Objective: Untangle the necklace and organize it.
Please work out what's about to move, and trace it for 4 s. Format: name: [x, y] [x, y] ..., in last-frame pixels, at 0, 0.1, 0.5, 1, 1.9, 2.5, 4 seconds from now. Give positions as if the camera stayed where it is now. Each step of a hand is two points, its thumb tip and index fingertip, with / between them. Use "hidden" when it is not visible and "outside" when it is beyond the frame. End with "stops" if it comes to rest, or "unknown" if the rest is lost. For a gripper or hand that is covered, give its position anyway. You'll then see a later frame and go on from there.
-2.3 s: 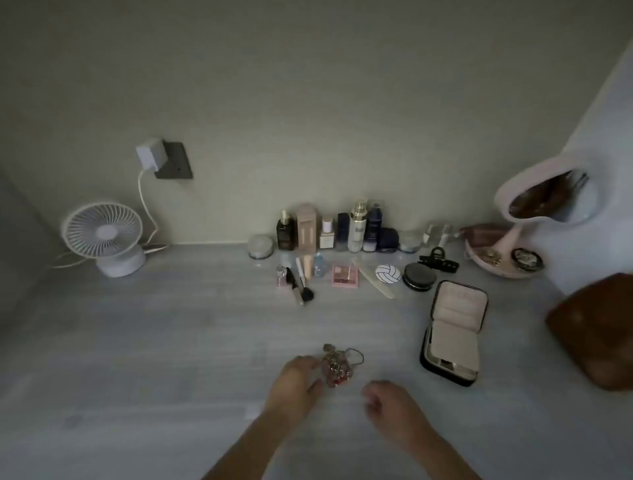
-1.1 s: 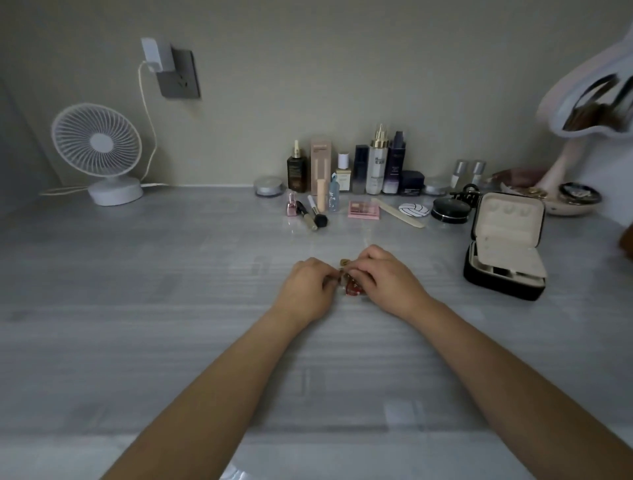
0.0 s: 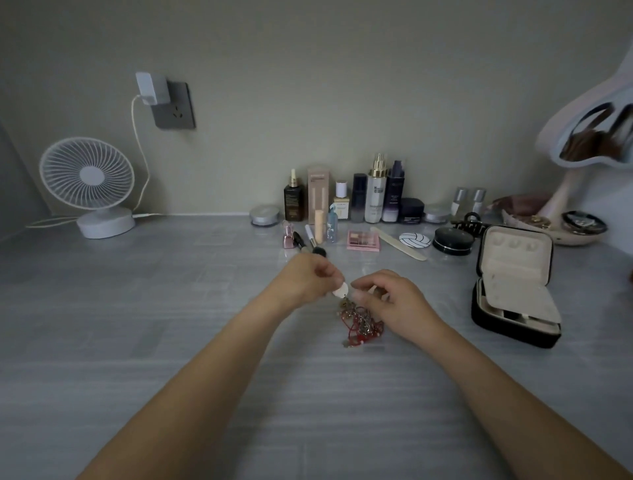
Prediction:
silver necklace with round pendant: [341, 292] [349, 283] [357, 264] [360, 249] [370, 186] [369, 225] [342, 272]
left hand: [342, 279]/[342, 281] [354, 270]/[353, 271] [351, 266]/[363, 269] [353, 273]/[353, 267] [349, 281]/[359, 284] [341, 272]/[352, 275] [269, 271]/[270, 286]
right hand: [351, 293]/[348, 285] [346, 288]/[344, 282] [360, 247]/[359, 245] [359, 223]/[360, 223] [392, 117]/[394, 113] [379, 162]/[379, 161] [406, 261]/[406, 261]

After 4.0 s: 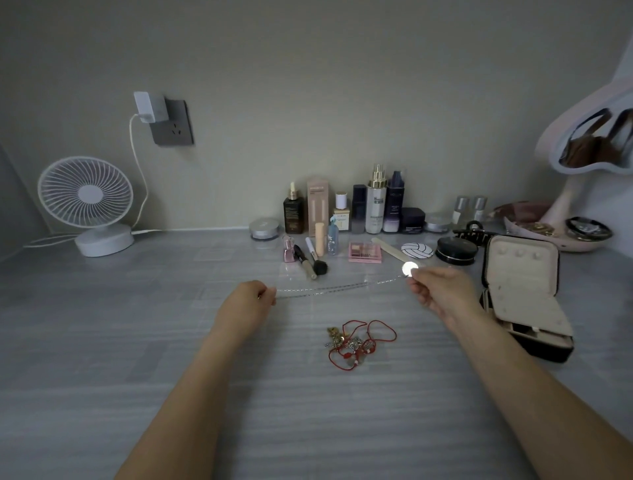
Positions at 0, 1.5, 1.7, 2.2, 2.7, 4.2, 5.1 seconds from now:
silver necklace with round pendant: [344, 286] [342, 307] stops
chain necklace with pink charm: hidden hidden [346, 351] [341, 349] [380, 272] [352, 268] [364, 261]
tangle of red cord and gold chains: [358, 343] [354, 342] [350, 339] [339, 335] [352, 338] stops
left hand: [270, 286]/[271, 302] [354, 375]/[348, 355] [343, 342]/[341, 340] [344, 345]/[339, 312] [364, 318]/[373, 302] [343, 266]/[351, 273] [298, 262]/[304, 264]
right hand: [410, 273]/[409, 273] [358, 365]/[349, 349] [353, 361]/[348, 349] [343, 348]/[343, 346] [374, 266]/[378, 271] [348, 254]/[348, 260] [362, 248]/[360, 255]

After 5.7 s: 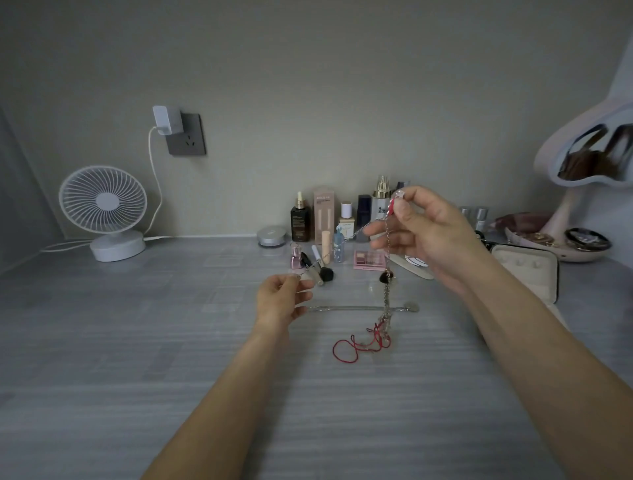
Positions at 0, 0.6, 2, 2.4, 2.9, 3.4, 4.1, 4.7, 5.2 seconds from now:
chain necklace with pink charm: [389, 228] [371, 261] [377, 297] [385, 291] [378, 294] [382, 290] [394, 283] stops
tangle of red cord and gold chains: [371, 338] [363, 346] [361, 353] [357, 349] [357, 349] [358, 351] [363, 350] [356, 345] [361, 351]
left hand: [295, 276]/[300, 276] [341, 278]/[346, 275] [357, 327]/[356, 318] [356, 303]/[357, 316] [346, 299]/[357, 309] [356, 328]/[361, 329] [356, 324]/[364, 334] [360, 311]/[368, 316] [367, 343]/[374, 338]
right hand: [391, 198]/[391, 208] [370, 244]/[363, 247] [378, 280]/[375, 284] [384, 276]/[383, 280] [378, 281]/[375, 288] [383, 276]/[383, 280] [397, 266]/[397, 270] stops

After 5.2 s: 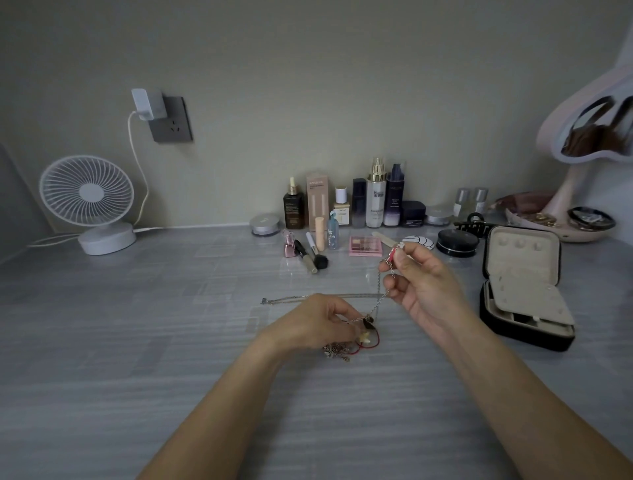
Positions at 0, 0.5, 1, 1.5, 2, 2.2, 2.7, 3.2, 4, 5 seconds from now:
chain necklace with pink charm: [388, 267] [388, 267] [380, 277] [377, 278] [381, 276] [386, 270] [351, 266] [380, 206] [397, 175] [361, 288]
left hand: [361, 332]/[367, 326] [350, 295]/[350, 298] [349, 281]/[353, 285] [348, 283]/[364, 289] [346, 304]/[356, 298] [347, 296]/[349, 307] [349, 273]/[365, 273] [352, 278]/[362, 284] [341, 265]/[352, 272] [349, 276]/[353, 282]
right hand: [391, 250]/[389, 253] [391, 250]/[390, 252] [380, 264]/[377, 267] [376, 265]/[375, 271] [381, 263]/[380, 266] [386, 256]/[385, 257] [346, 252]/[344, 256] [387, 179]/[384, 187] [411, 143]/[409, 148] [358, 284]/[357, 289]

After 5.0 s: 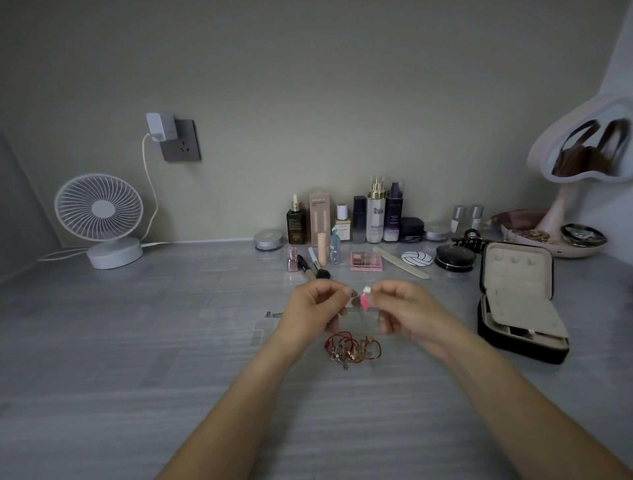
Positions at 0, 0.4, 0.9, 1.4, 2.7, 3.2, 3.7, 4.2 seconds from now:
chain necklace with pink charm: [363, 302] [376, 294] [411, 279] [365, 315] [377, 316] [385, 296] [373, 318] [394, 293]
left hand: [351, 290]/[355, 296] [356, 306]/[358, 307] [354, 318]/[359, 320] [349, 298]/[354, 304] [353, 317]/[358, 319] [349, 322]/[353, 322] [344, 308]/[349, 310] [348, 311]/[347, 312]
right hand: [360, 297]/[359, 303] [374, 288]/[374, 289] [413, 260]/[414, 262] [362, 313]/[361, 317] [373, 306]/[372, 312] [385, 285]/[384, 286] [368, 308]/[366, 311] [393, 279]/[392, 280]

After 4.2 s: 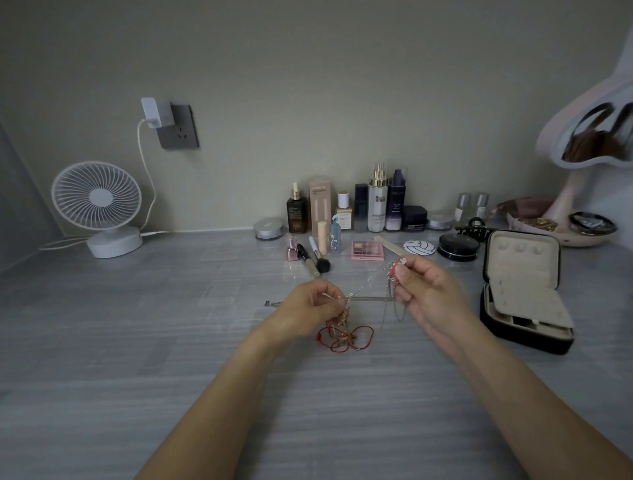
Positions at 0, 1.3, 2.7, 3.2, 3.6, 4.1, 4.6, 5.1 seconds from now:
chain necklace with pink charm: [394, 282] [391, 292] [409, 279] [405, 335] [402, 337] [397, 341] hidden hidden
left hand: [347, 300]/[346, 302] [320, 270]/[334, 291] [365, 344]/[362, 343] [344, 330]/[354, 325] [345, 329]/[355, 322] [348, 329]/[364, 318] [343, 327]/[348, 318] [339, 323]/[348, 309]
right hand: [392, 267]/[391, 269] [389, 276]/[387, 285] [410, 260]/[407, 265] [400, 334]/[408, 337] [350, 344]/[352, 334] [362, 303]/[360, 320] [359, 314]/[361, 320] [348, 328]/[354, 330]

